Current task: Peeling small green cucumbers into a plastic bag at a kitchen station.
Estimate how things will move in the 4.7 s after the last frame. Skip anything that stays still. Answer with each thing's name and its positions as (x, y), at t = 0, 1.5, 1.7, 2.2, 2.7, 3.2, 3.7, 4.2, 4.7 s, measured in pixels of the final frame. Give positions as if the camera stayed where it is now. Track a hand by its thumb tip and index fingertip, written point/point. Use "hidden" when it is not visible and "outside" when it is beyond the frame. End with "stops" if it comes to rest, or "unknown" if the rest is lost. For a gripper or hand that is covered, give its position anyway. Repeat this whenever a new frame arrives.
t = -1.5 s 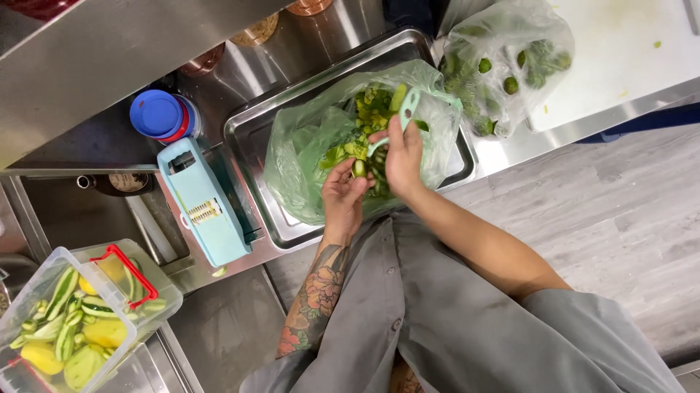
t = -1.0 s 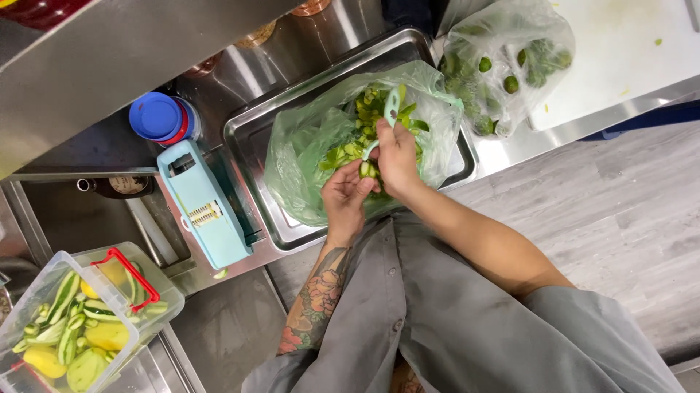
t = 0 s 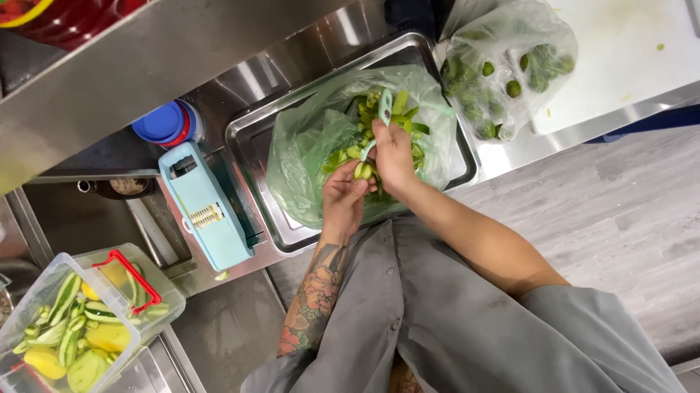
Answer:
mint green peeler: (380, 123) (362, 134) (369, 123) (376, 123) (373, 125) (375, 122) (368, 126) (371, 159) (489, 86)
small green cucumber: (363, 170) (357, 176) (358, 174) (359, 176) (358, 172) (361, 173) (359, 172) (326, 201) (96, 339)
left hand: (364, 181)/(360, 161) (361, 181)/(356, 170) (365, 181)/(360, 167) (363, 182)/(358, 168) (357, 179)/(352, 162) (364, 182)/(358, 162) (360, 180)/(355, 164) (324, 210)/(320, 192) (93, 343)/(89, 343)
right hand: (379, 121)/(377, 141) (360, 131)/(359, 144) (364, 126)/(362, 136) (374, 122)/(370, 134) (369, 125)/(365, 136) (377, 119)/(372, 135) (364, 129)/(362, 143) (347, 162)/(357, 161) (478, 103)/(485, 98)

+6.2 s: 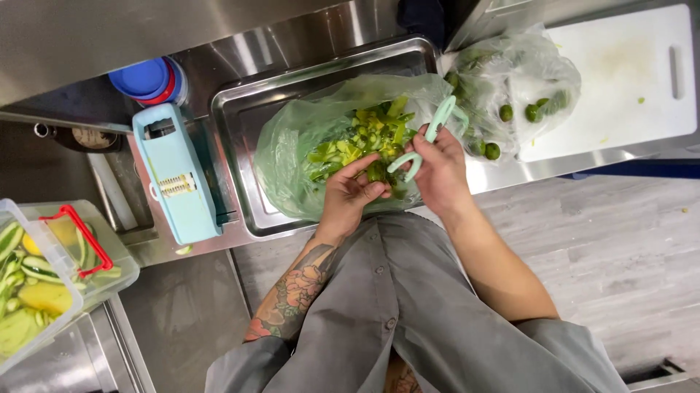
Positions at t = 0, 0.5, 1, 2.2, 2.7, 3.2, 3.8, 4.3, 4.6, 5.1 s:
mint green peeler: (427, 136) (390, 137) (396, 118) (390, 118) (512, 93) (508, 106) (420, 134) (391, 135) (387, 128) (379, 122)
small green cucumber: (376, 172) (368, 179) (367, 178) (350, 153) hidden hidden hidden hidden hidden hidden
small green cucumber: (533, 112) (533, 112) (533, 112) (533, 112) hidden hidden (375, 168) (363, 174) (367, 179) (369, 176)
clear plastic bag of small cucumbers: (512, 93) (512, 93) (512, 93) (512, 93) (487, 90) (500, 85) (524, 88) stops
left hand: (382, 186)/(378, 156) (374, 192)/(364, 173) (367, 192)/(364, 164) (354, 173)/(342, 147) (334, 180)/(325, 163) (372, 180)/(367, 161) (377, 178)/(374, 153) (371, 187)/(357, 165) (375, 191)/(363, 172) (373, 189)/(368, 164)
right hand: (420, 136)/(420, 133) (383, 143)/(384, 145) (393, 116)/(387, 124) (375, 132)/(387, 129) (509, 111)/(521, 105) (495, 125)/(514, 118) (398, 147)/(399, 156) (381, 136)/(365, 159) (381, 124)/(374, 153) (388, 109)/(380, 133)

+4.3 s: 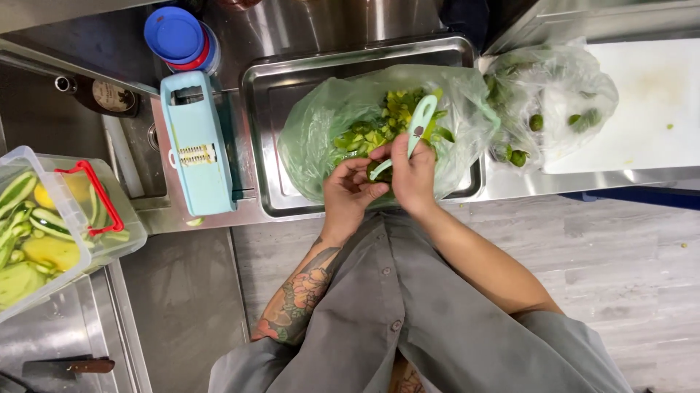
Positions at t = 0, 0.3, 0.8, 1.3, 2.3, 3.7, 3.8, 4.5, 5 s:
mint green peeler: (411, 134) (407, 127) (399, 120) (416, 120) (408, 124) (392, 121) (416, 113) (419, 115) (389, 116)
small green cucumber: (378, 171) (382, 177) (383, 173) (371, 164) (369, 160) (377, 169) stops
left hand: (384, 186)/(371, 162) (388, 189)/(378, 169) (385, 188)/(383, 162) (378, 175)/(368, 151) (376, 174)/(367, 150) (375, 180)/(381, 158) (374, 174)/(372, 142) (378, 173)/(380, 148) (377, 173)/(378, 154)
right hand: (402, 134)/(382, 156) (403, 123)/(391, 151) (409, 108)/(397, 132) (405, 123)/(393, 140) (405, 123)/(389, 143) (397, 116)/(389, 133) (409, 112)/(397, 122) (410, 112)/(397, 139) (390, 112)/(386, 129)

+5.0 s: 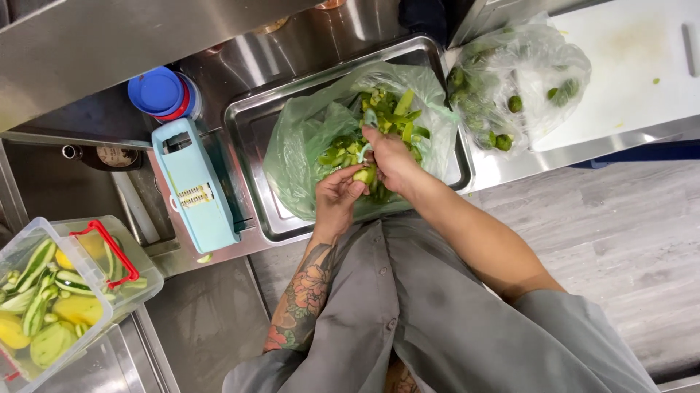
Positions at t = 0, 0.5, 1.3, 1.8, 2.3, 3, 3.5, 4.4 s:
mint green peeler: (369, 129) (390, 118) (371, 124) (372, 140) (480, 109) (504, 101) (441, 101) (458, 111)
small green cucumber: (363, 176) (353, 171) (357, 173) (274, 203) hidden hidden hidden hidden
clear plastic bag of small cucumbers: (520, 86) (520, 86) (520, 86) (520, 86) (506, 91) (485, 98) (482, 93) (462, 86)
left hand: (363, 183)/(362, 166) (349, 175)/(347, 154) (361, 178)/(357, 167) (278, 209)/(274, 200) (133, 279)/(101, 291) (293, 214)/(281, 203) (355, 216)/(348, 202) (371, 202)/(368, 188)
right hand: (369, 125)/(368, 141) (386, 123)/(373, 140) (369, 123)/(368, 145) (359, 152)/(363, 144) (457, 114)/(458, 122) (498, 118)/(493, 115) (452, 116)/(445, 91) (452, 129)/(459, 114)

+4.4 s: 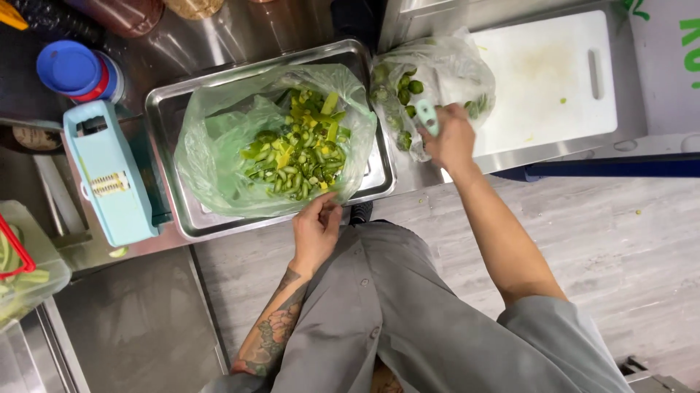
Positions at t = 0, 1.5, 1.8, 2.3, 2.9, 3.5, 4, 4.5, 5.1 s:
mint green peeler: (428, 118) (350, 141) (357, 137) (371, 116) (354, 128) (351, 132) (368, 107) (356, 124) (355, 128)
small green cucumber: hidden (323, 178) (332, 185) (325, 175) (337, 183) (326, 171) (326, 169) (329, 172) (325, 166)
clear plastic bag of small cucumbers: (432, 93) (483, 92) stops
left hand: (338, 209)/(334, 195) (339, 193)/(317, 172) (342, 196)/(327, 172) (334, 187)/(324, 162) (339, 195)/(332, 168) (335, 186)/(321, 162) (330, 183)/(324, 158) (335, 183)/(327, 160) (332, 180)/(321, 155)
right hand: (421, 136)/(428, 120) (333, 149)/(335, 145) (346, 141)/(344, 147) (368, 111)/(361, 123) (349, 125)/(349, 142) (342, 133)/(339, 143) (359, 105)/(353, 117) (348, 127)/(344, 140) (347, 130)/(341, 140)

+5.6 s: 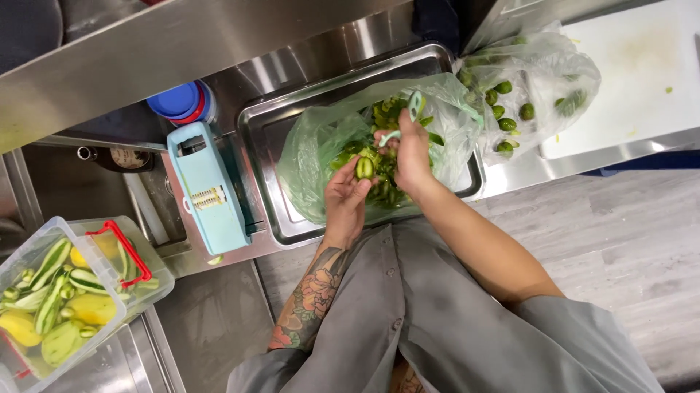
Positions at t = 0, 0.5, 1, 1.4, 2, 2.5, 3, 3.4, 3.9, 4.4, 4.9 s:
mint green peeler: (407, 118) (397, 116) (384, 125) (392, 124) (377, 124) (384, 123) (393, 119) (386, 123) (374, 128) (371, 125) (380, 132)
small green cucumber: (364, 168) (370, 172) (372, 178) (361, 175) (370, 180) (370, 177) (372, 179) (369, 172) (369, 173) (210, 248) hidden
left hand: (368, 180)/(361, 155) (370, 188)/(370, 160) (367, 186)/(369, 168) (362, 181)/(357, 162) (365, 185)/(368, 167) (365, 181)/(367, 168) (371, 186)/(372, 169) (371, 180)/(367, 164) (372, 182)/(369, 164) (211, 252)/(206, 244) (98, 299)/(92, 298)
right hand: (405, 112)/(393, 125) (393, 115)/(388, 126) (380, 126)/(376, 135) (390, 125)/(383, 136) (373, 124)/(373, 136) (380, 124)/(377, 139) (387, 114)/(381, 126) (378, 126)/(376, 136) (375, 127)/(374, 137) (361, 138)/(366, 134) (370, 147)/(380, 141)

